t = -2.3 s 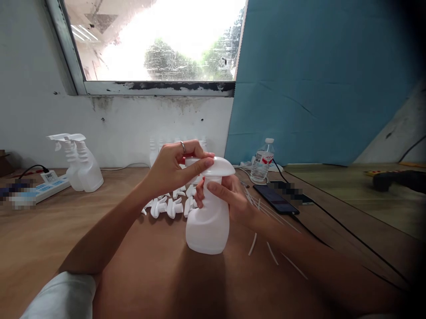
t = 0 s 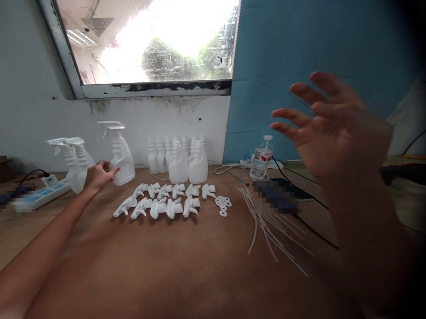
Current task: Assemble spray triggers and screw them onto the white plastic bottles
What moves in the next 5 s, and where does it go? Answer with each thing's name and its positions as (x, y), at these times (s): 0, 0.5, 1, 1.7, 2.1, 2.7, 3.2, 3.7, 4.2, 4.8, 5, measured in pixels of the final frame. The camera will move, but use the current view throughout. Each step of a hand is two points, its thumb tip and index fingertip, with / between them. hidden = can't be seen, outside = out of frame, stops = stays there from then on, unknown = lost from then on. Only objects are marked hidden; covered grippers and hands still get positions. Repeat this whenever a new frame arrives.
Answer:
white spray bottle with trigger: (122, 159) (102, 169) stops
white spray trigger head: (124, 207) (124, 207) (124, 207) (129, 205) (144, 203) (196, 245) (199, 244) stops
thin white dip tube: hidden hidden hidden hidden hidden hidden hidden hidden hidden (256, 223) (265, 224)
small white gasket ring: (223, 214) (223, 214) (223, 214) (222, 212) (223, 213) (199, 239) (200, 237) hidden hidden hidden hidden
left hand: (123, 171)/(114, 168) (104, 177)/(92, 179) (104, 177)/(84, 175) (132, 211)/(137, 201) (147, 207)/(148, 194) (197, 250)/(196, 235) (194, 255)/(203, 246) (194, 254)/(202, 249) (194, 254)/(198, 253) (194, 254)/(197, 245) (194, 254)/(197, 239)
right hand: (310, 110)/(315, 79) (342, 104)/(354, 70) unknown

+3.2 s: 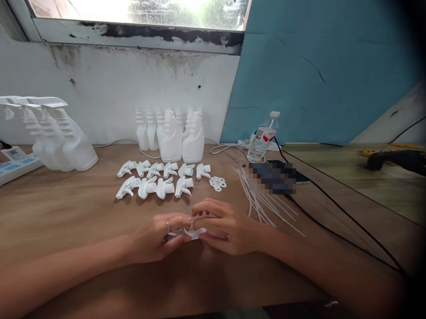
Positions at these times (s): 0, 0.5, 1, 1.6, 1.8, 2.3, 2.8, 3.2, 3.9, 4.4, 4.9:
white spray trigger head: (191, 231) (190, 233) (193, 231) (192, 231) (192, 230) (191, 229) (191, 229) (191, 229) (191, 225) (230, 164) (276, 139)
thin white dip tube: hidden hidden hidden (250, 204) (259, 205) (240, 152) (252, 181) (231, 170) (204, 165) (170, 134) (223, 123)
left hand: (185, 239)/(196, 230) (186, 238)/(194, 233) (185, 237)/(189, 236) (185, 237)/(188, 228) (185, 237)/(189, 223) (187, 237)/(196, 220) (187, 239)/(196, 220) (188, 239)/(196, 224) (189, 231)/(191, 219) (188, 155)/(188, 146) (167, 148)/(160, 143)
right hand: (205, 232)/(195, 232) (204, 229)/(195, 232) (202, 237)/(186, 228) (246, 190)/(262, 195) (246, 194)/(261, 197) (236, 175)/(238, 180) (208, 210)/(203, 217) (196, 218)/(198, 224) (193, 222)/(192, 218) (230, 167)/(231, 162) (275, 140)/(280, 135)

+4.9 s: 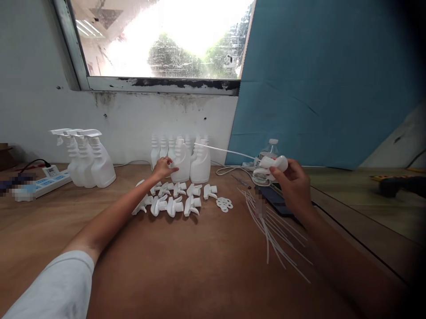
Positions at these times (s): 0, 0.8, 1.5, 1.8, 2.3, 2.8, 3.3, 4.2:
white spray trigger head: (272, 166) (272, 168) (262, 189) (265, 173) (225, 158) (213, 164) stops
white plastic bottle: (180, 163) (177, 160) (206, 176) (203, 197) (216, 218) (213, 220) (208, 220) (208, 222)
left hand: (178, 169)/(172, 164) (170, 166)/(169, 156) (196, 184)/(198, 173) (196, 208)/(191, 192) (202, 234)/(194, 217) (206, 182)/(201, 163) (215, 163)/(216, 156) (217, 165)/(217, 159)
right hand: (271, 167)/(275, 162) (269, 170)/(272, 163) (261, 175)/(256, 174) (274, 179)/(253, 160) (227, 172)/(223, 156) (220, 172)/(211, 167) (216, 182)/(205, 181) (215, 182)/(205, 192)

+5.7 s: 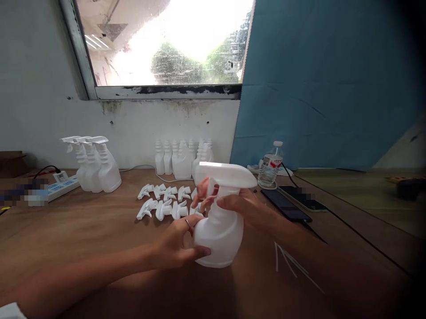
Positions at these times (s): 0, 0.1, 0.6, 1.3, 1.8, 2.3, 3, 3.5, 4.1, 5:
white spray trigger head: (225, 176) (230, 180) (140, 125) (108, 142) stops
white plastic bottle: (218, 234) (218, 234) (146, 161) (117, 172) stops
white spray trigger head: (145, 191) (145, 191) (145, 191) (145, 191) (145, 191) (148, 192) (147, 185) (205, 241) (200, 245) (196, 244)
small white gasket ring: hidden hidden hidden hidden hidden (235, 211) (236, 209) (216, 234) (205, 241) (202, 237)
left hand: (208, 254)/(209, 228) (206, 253)/(208, 228) (146, 172)/(138, 164) (122, 179)/(107, 173) (139, 189)/(136, 184) (149, 196)/(150, 185) (144, 188)/(143, 182) (197, 248)/(194, 247) (196, 259)/(204, 242) (201, 255)/(206, 246)
right hand: (217, 205)/(205, 198) (219, 206)/(208, 200) (259, 172)/(255, 150) (264, 184)/(262, 182) (247, 206)/(243, 207) (236, 213)/(228, 211) (239, 207)/(239, 209) (222, 236)/(219, 237) (213, 252)/(207, 249) (211, 247)/(202, 246)

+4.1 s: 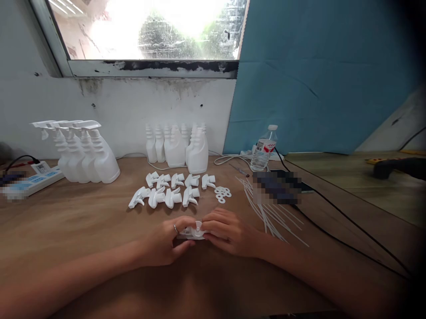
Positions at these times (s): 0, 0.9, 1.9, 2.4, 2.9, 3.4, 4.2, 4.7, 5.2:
thin white dip tube: hidden hidden hidden hidden (265, 212) (273, 204) (226, 184) (244, 177) (276, 209)
right hand: (207, 235)/(201, 232) (205, 231)/(196, 230) (218, 213)/(206, 209) (246, 196)/(265, 204) (255, 202)/(264, 205) (256, 189)/(266, 194) (224, 200)/(222, 201) (211, 207)/(212, 212) (209, 215)/(208, 218)

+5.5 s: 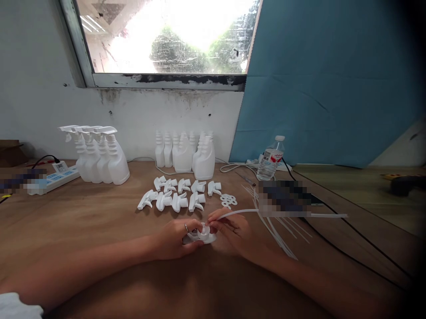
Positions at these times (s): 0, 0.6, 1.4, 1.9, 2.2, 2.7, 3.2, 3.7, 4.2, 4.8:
white spray trigger head: (203, 234) (202, 234) (202, 235) (203, 233) (201, 236) (202, 233) (226, 195) (358, 74) (343, 81) (264, 125)
white plastic bottle: (204, 160) (204, 160) (204, 160) (204, 160) (204, 160) (204, 160) (204, 160) (204, 161) (205, 155) (228, 200)
thin white dip tube: (273, 212) (275, 220) (279, 225) (238, 194) (207, 200) (203, 202) (231, 144) (263, 127) (258, 135) hidden
left hand: (199, 244)/(202, 233) (200, 244)/(203, 232) (200, 243)/(201, 233) (200, 243)/(200, 234) (200, 243)/(201, 234) (199, 239)/(198, 226) (215, 178)/(212, 173) (209, 149)/(203, 143) (210, 153)/(209, 144) (239, 186)/(234, 169)
right hand: (213, 221)/(210, 225) (210, 223)/(205, 227) (210, 224)/(208, 229) (209, 220)/(211, 227) (206, 224)/(211, 230) (208, 219)/(208, 220) (240, 197)/(228, 194) (344, 93)/(364, 75) (335, 99)/(350, 80) (265, 138)/(265, 120)

